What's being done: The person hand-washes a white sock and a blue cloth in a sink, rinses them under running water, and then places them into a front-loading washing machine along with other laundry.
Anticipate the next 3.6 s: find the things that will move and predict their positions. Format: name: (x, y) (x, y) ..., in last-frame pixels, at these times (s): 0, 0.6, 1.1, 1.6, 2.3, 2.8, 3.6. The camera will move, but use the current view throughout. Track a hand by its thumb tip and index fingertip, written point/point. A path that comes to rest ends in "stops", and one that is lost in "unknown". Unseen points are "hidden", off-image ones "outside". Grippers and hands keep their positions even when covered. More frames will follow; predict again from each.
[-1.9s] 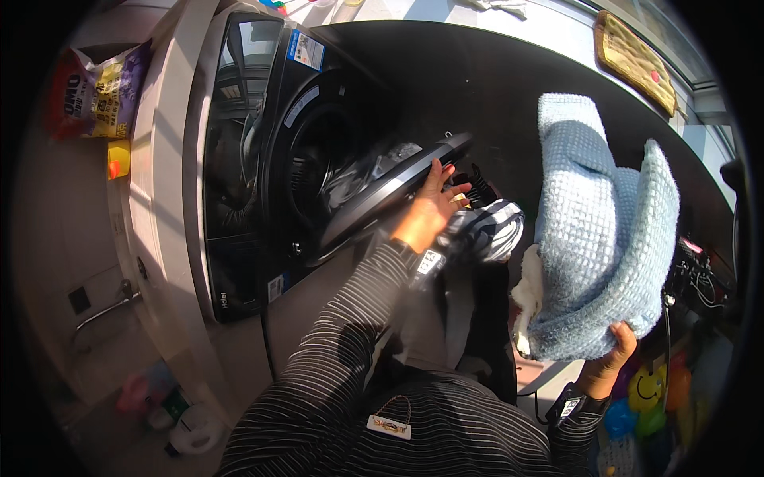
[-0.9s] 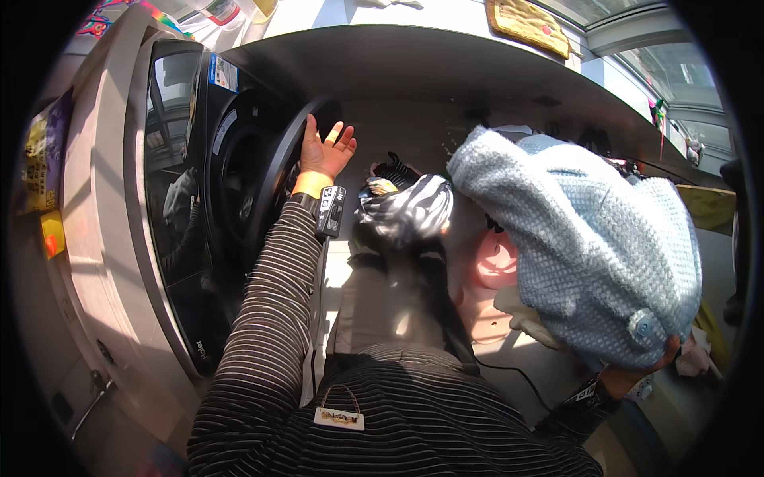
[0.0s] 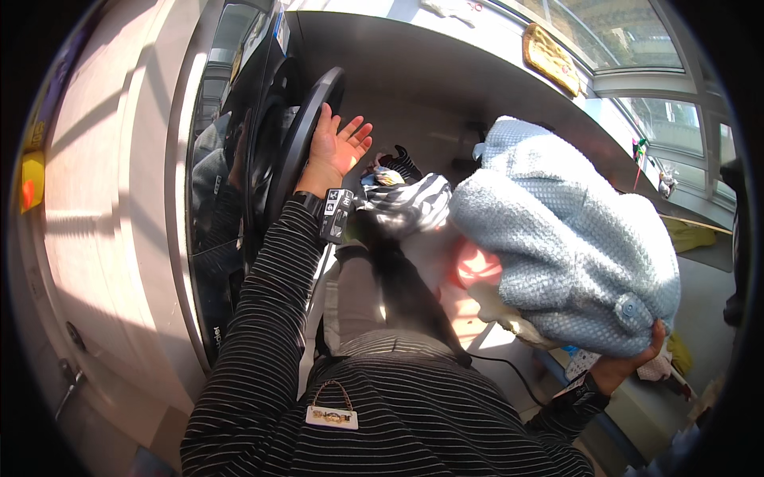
round washing machine door: (296, 149) (299, 147) (295, 174) (326, 223) (344, 216) (354, 268) (345, 302)
light blue knit garment bundled with white cloth: (571, 238) (571, 247) (568, 252) (572, 242) (541, 235) (485, 193) (417, 338)
left hand: (326, 104)/(336, 120) (335, 123)/(341, 129) (324, 170)/(289, 152) (374, 234)/(360, 220) (371, 249)/(359, 238) (392, 322)/(387, 309) (375, 306)/(383, 282)
right hand: (648, 319)/(660, 312) (646, 329)/(659, 316) (664, 339)/(670, 299) (664, 317)/(665, 284) (588, 215)/(582, 209) (520, 179)/(517, 177) (443, 341)/(418, 327)

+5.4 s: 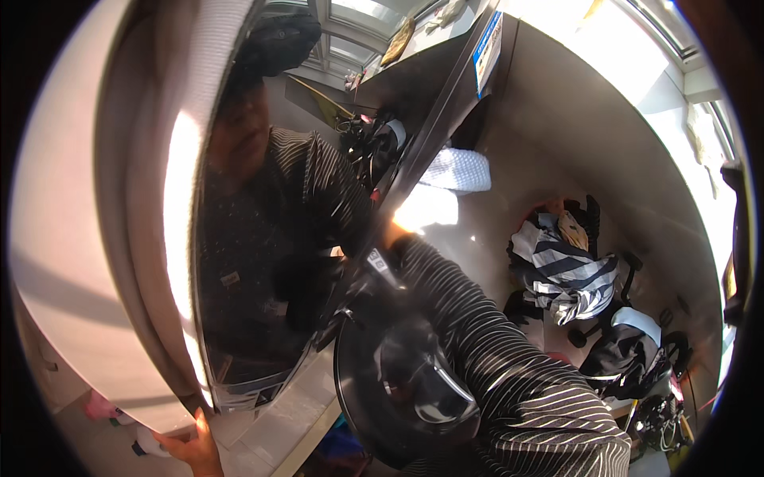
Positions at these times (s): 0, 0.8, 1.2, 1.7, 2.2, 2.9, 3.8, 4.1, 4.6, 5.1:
light blue knit garment bundled with white cloth: (439, 185) (362, 196) stops
navy and white wide-striped garment: (565, 272) (565, 272) (557, 268) (561, 268) (562, 276) (408, 242) (383, 192) stops
yellow patterned cloth: (573, 230) (573, 230) (573, 230) (573, 230) (573, 230) (573, 230) (573, 230) (572, 257) (561, 278) (497, 256)
left hand: (191, 411)/(148, 407) (151, 383)/(121, 379) (156, 379)/(117, 377) (154, 373)/(115, 374) (157, 374)/(118, 372) (173, 400)/(120, 387) (140, 372)/(96, 370) (151, 382)/(106, 376) (169, 392)/(126, 380) (166, 405)/(116, 396)
right hand: (382, 208)/(379, 195) (531, 288)/(536, 278) (586, 263)/(595, 279) (587, 281)/(590, 284) (594, 294)/(590, 289) (423, 256)/(414, 227) (557, 297)/(582, 278) (566, 290)/(586, 278) (564, 315)/(574, 291) (329, 249)/(321, 241)

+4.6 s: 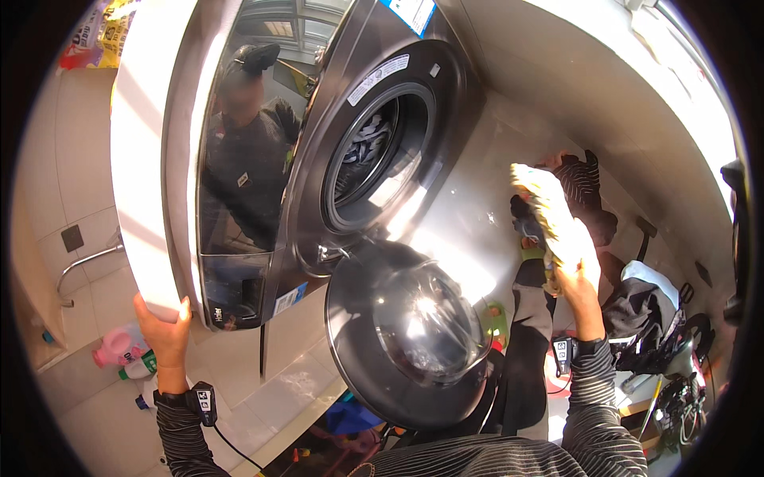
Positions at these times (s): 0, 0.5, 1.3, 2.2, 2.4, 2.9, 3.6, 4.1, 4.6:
yellow patterned cloth: (549, 215) (479, 191) (358, 161) (358, 161) (358, 161) (358, 161) (358, 161) (358, 161) hidden
dark gray garment: (597, 227) (597, 227) (590, 226) (579, 262) (524, 221) (448, 183) (357, 147) stops
black pinstriped garment: (579, 181) (579, 181) (579, 181) (579, 181) (579, 181) (579, 181) (579, 181) (586, 200) (491, 218)
left hand: (180, 301)/(146, 287) (176, 319)/(135, 305) (164, 291)/(138, 286) (171, 301)/(137, 295) (179, 311)/(138, 298) (176, 327)/(128, 317) (160, 305)/(130, 297) (162, 297)/(135, 292) (176, 302)/(142, 292)
right hand: (558, 254)/(566, 228) (334, 199)/(328, 193) (577, 221)/(586, 249) (564, 273)/(582, 250) (528, 237)/(532, 202) (337, 150)/(336, 140) (585, 216)/(615, 211) (588, 241)/(599, 235) (511, 217)/(490, 206)

